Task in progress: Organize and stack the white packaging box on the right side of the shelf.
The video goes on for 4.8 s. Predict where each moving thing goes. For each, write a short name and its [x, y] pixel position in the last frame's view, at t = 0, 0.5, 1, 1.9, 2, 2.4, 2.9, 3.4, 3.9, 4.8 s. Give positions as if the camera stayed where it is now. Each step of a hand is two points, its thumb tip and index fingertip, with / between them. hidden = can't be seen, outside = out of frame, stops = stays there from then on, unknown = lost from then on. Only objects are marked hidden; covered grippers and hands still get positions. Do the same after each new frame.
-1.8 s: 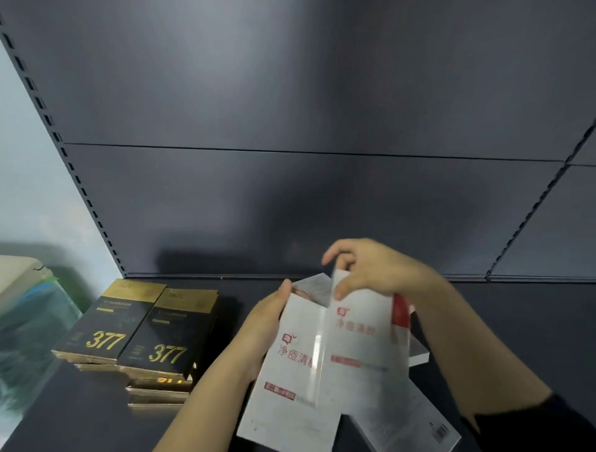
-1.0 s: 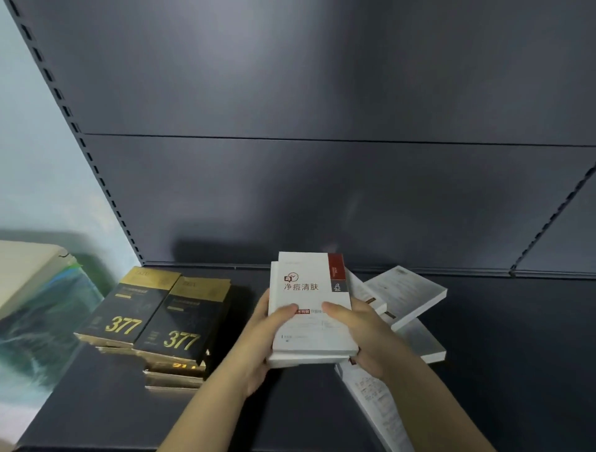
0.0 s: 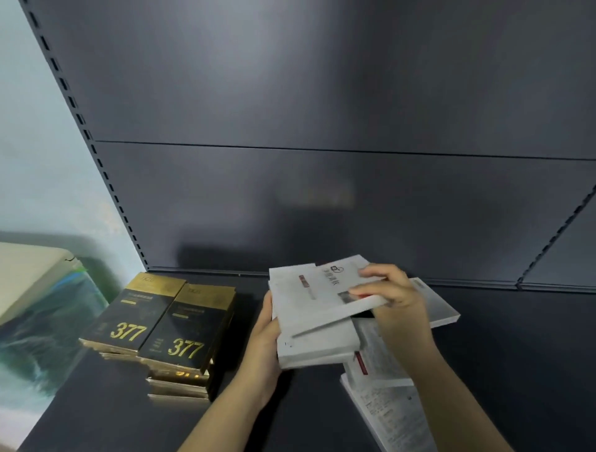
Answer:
white mask box with red corner: [315, 360] [321, 387] [326, 413] [291, 386] stops
white mask box with red corner: [312, 334] [308, 332] [275, 384] [284, 364] [283, 364] [288, 370] stops
white mask box with red corner: [331, 294] [371, 334] [319, 353] [307, 334] [301, 335] [274, 320] [298, 342] [295, 340] [295, 351] [302, 376]
white mask box with red corner: [434, 303] [414, 304] [404, 304] [390, 310] [354, 315] [320, 344] [332, 337] [337, 325] [331, 342] [303, 357]
white mask box with red corner: [377, 359] [377, 359] [377, 359] [377, 359] [377, 359] [377, 359] [377, 359] [377, 359] [377, 359] [395, 352]
left hand: [306, 311]/[301, 287] [307, 314]/[321, 306] [286, 353]/[295, 345] [291, 323]/[282, 300] [291, 328]/[285, 305] [308, 335]/[287, 309] [282, 309]/[290, 308] [278, 312]/[296, 320] [279, 313]/[287, 314] [404, 376]/[397, 327]
right hand: [357, 303]/[347, 295] [390, 294]/[392, 311] [408, 306]/[454, 309] [388, 262]/[384, 249] [359, 256]/[351, 248] [305, 283]/[303, 273] [339, 316]/[332, 305] [292, 334]/[323, 293] [330, 322]/[333, 303] [398, 371]/[410, 331]

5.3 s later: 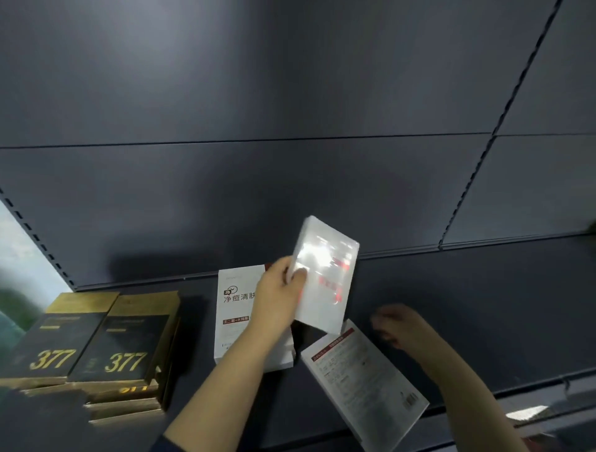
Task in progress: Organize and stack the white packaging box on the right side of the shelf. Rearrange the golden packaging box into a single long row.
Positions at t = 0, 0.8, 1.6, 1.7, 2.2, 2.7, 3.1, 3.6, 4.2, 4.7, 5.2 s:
white mask box with red corner: [277, 363] [277, 363] [277, 363] [277, 363] [277, 363] [277, 363] [277, 363] [297, 393] [278, 387] [264, 382] [264, 382]
white mask box with red corner: [234, 357] [234, 357] [234, 357] [234, 357] [234, 357] [234, 357] [234, 357] [306, 375] hidden hidden hidden
white mask box with red corner: [244, 357] [244, 357] [244, 357] [244, 357] hidden hidden hidden [286, 357] hidden hidden hidden
white mask box with red corner: [323, 275] [242, 297] [245, 306] [240, 293] [218, 366] [208, 370] [226, 347] [235, 362] hidden hidden hidden
white mask box with red corner: [365, 384] [360, 344] [355, 287] [359, 287] [330, 309] [308, 314] [257, 302] [324, 312] stops
black and gold 377 boxes: [58, 337] [58, 337] [58, 337] [58, 337] [58, 337] [58, 337] [58, 337] [58, 337] [58, 337] [56, 337] [136, 348]
black and gold 377 boxes: [42, 387] [42, 387] [42, 387] [42, 387] [42, 387] [42, 387] [42, 387] [42, 387] [42, 387] [7, 386] [26, 408]
black and gold 377 boxes: [46, 392] [46, 392] [46, 392] [46, 392] [46, 392] [46, 392] [46, 392] [46, 392] [46, 392] [50, 390] [98, 396]
black and gold 377 boxes: [128, 339] [128, 339] [128, 339] [128, 339] [128, 339] [128, 339] [128, 339] [128, 339] [118, 339] [126, 336] [211, 338]
black and gold 377 boxes: [125, 409] [125, 409] [125, 409] [125, 409] [125, 409] [125, 409] [125, 409] [125, 409] [115, 406] [93, 406] [154, 418]
left hand: [304, 268]/[311, 263] [244, 311]/[244, 271] [216, 265]/[218, 269] [209, 263]/[210, 262] [261, 252]/[256, 260] [216, 236]/[226, 234] [226, 310]/[231, 312] [286, 316]/[296, 315] outside [43, 333]/[69, 324] [124, 343]/[140, 332]
right hand: [367, 318]/[372, 319] [327, 332]/[378, 299] [360, 277]/[353, 266] [366, 273]/[357, 266] [343, 272]/[327, 277] [321, 279]/[307, 278] [266, 277]/[269, 286] [323, 296]/[316, 297] [145, 324]/[180, 289] [127, 315]/[163, 291] [210, 305]/[220, 280]

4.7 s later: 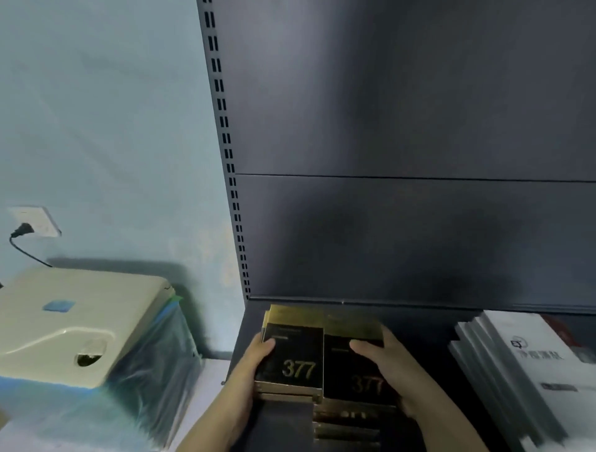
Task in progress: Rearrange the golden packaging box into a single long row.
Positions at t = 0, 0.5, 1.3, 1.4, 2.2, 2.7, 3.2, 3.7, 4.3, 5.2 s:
black and gold 377 boxes: [292, 349] [380, 381] [378, 376] [367, 370] [286, 290] [288, 295] [286, 292] [286, 292] [286, 292] [287, 264]
black and gold 377 boxes: [285, 393] [374, 434] [390, 426] [390, 426] [390, 426] [390, 426] [365, 383] [360, 380] [291, 307] [284, 304]
black and gold 377 boxes: [285, 400] [321, 416] [378, 441] stops
black and gold 377 boxes: [357, 363] [453, 387] [480, 398] stops
black and gold 377 boxes: [347, 431] outside outside stops
left hand: [280, 343]/[288, 337] [357, 370]/[369, 361] [365, 376]/[360, 359] [356, 369]/[347, 350] [278, 297]/[277, 272] [276, 304]/[260, 276] [346, 370]/[343, 370] [353, 384]/[349, 366] [280, 313]/[269, 281] [276, 339]/[276, 297]
right hand: [348, 340]/[360, 318] [436, 347]/[439, 321] [404, 361]/[403, 368] [394, 356]/[384, 332] [365, 346]/[363, 331] [358, 360]/[360, 335] [361, 342]/[363, 325] [380, 336]/[373, 323] [378, 347]/[378, 322] [292, 328]/[304, 287]

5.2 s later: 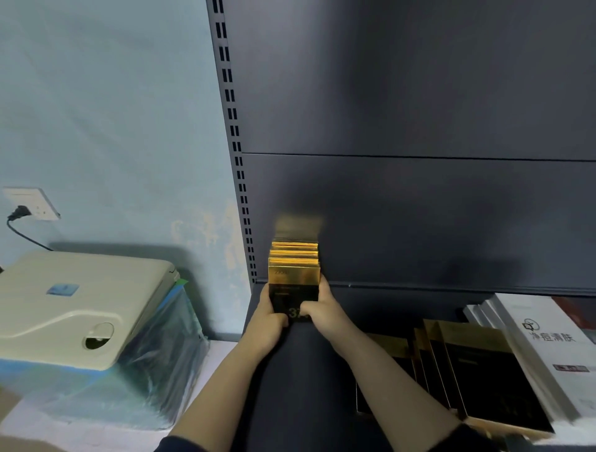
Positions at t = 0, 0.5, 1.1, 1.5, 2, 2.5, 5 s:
black and gold 377 boxes: [293, 287] [296, 261] stops
black and gold 377 boxes: [384, 363] [384, 363] [384, 376] [298, 310] [297, 307] [295, 278] [295, 278]
black and gold 377 boxes: [489, 377] [489, 377] [489, 377] [489, 377] [489, 377] [480, 378] [296, 334]
left hand: [285, 322]/[284, 280] [272, 319]/[264, 286] [383, 394]/[362, 348] [288, 328]/[280, 292] [323, 340]/[314, 303] [452, 381]/[462, 362] [267, 294]/[291, 293]
right hand: [302, 311]/[313, 270] [314, 315]/[339, 275] [379, 319]/[375, 311] [374, 334]/[375, 315] [380, 325]/[386, 297] [477, 343]/[464, 323] [324, 290]/[308, 294]

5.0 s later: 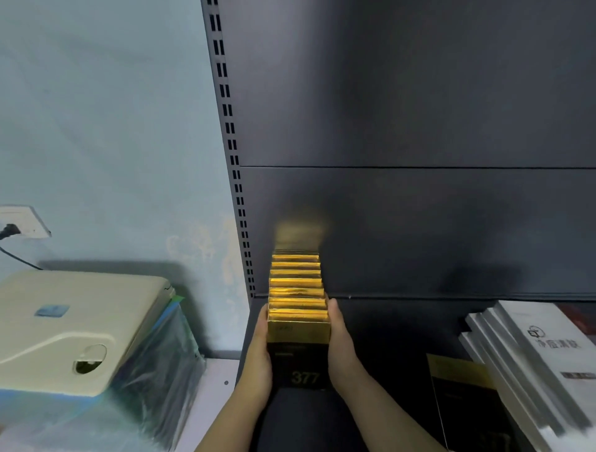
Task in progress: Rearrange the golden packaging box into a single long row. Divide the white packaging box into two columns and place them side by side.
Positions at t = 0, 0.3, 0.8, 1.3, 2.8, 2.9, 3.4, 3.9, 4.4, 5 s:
white mask box with red corner: [561, 363] [561, 363] [561, 363] [561, 363] [561, 363] [561, 363] [562, 365] [542, 358] [452, 292] [459, 292]
black and gold 377 boxes: [299, 349] [300, 323] stops
black and gold 377 boxes: [470, 405] [470, 405] [478, 416] [457, 409] [303, 384] stops
left hand: [268, 309]/[292, 307] [263, 336]/[248, 304] [477, 432]/[479, 388] [458, 411]/[447, 381] [253, 329]/[252, 307] [277, 320]/[271, 285] [540, 353]/[531, 340] [557, 362]/[538, 329] [463, 297]/[423, 269] [435, 351]/[409, 341]
right hand: [326, 303]/[310, 308] [358, 290]/[363, 283] [471, 379]/[454, 367] [466, 391]/[469, 348] [351, 396]/[352, 328] [371, 366]/[374, 314] [546, 309]/[533, 277] [560, 331]/[545, 326] [460, 273]/[455, 269] [466, 268]/[460, 272]

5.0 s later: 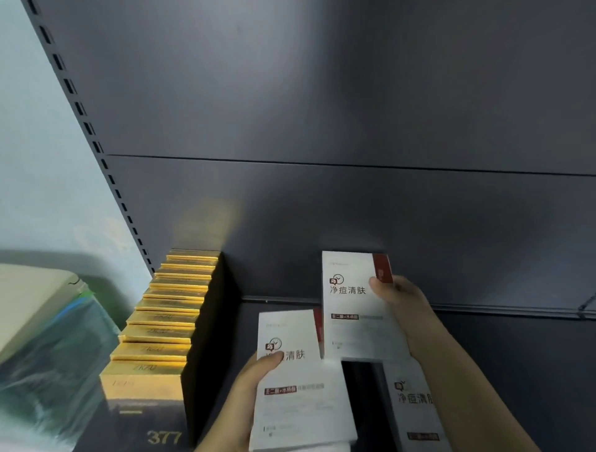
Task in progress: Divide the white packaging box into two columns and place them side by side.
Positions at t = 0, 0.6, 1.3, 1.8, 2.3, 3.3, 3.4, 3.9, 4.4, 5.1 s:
white mask box with red corner: hidden hidden hidden outside outside [267, 448] [269, 448] [313, 359] [324, 334] [321, 336]
white mask box with red corner: hidden hidden [288, 451] [274, 438] [282, 437] [320, 327] [319, 327] [318, 283] [321, 275] [323, 276]
white mask box with red corner: [300, 380] [287, 401] [323, 374] [336, 294] [323, 308] [323, 264] stops
white mask box with red corner: [363, 306] [321, 292] [324, 252] stops
left hand: [305, 376]/[302, 357] [261, 392]/[267, 386] [276, 373]/[271, 353] [258, 412]/[256, 384] [269, 403]/[262, 375] [235, 410]/[243, 387] [237, 411]/[240, 384] [290, 340]/[290, 313] [296, 320]/[308, 310] [287, 310]/[306, 303]
right hand: [371, 280]/[368, 283] [334, 280]/[333, 272] [330, 346]/[327, 341] [353, 289]/[358, 276] [344, 298]/[367, 292] [337, 311]/[350, 301] [334, 313]/[351, 302] [361, 309]/[365, 299] [358, 311]/[328, 318] [337, 317]/[338, 298]

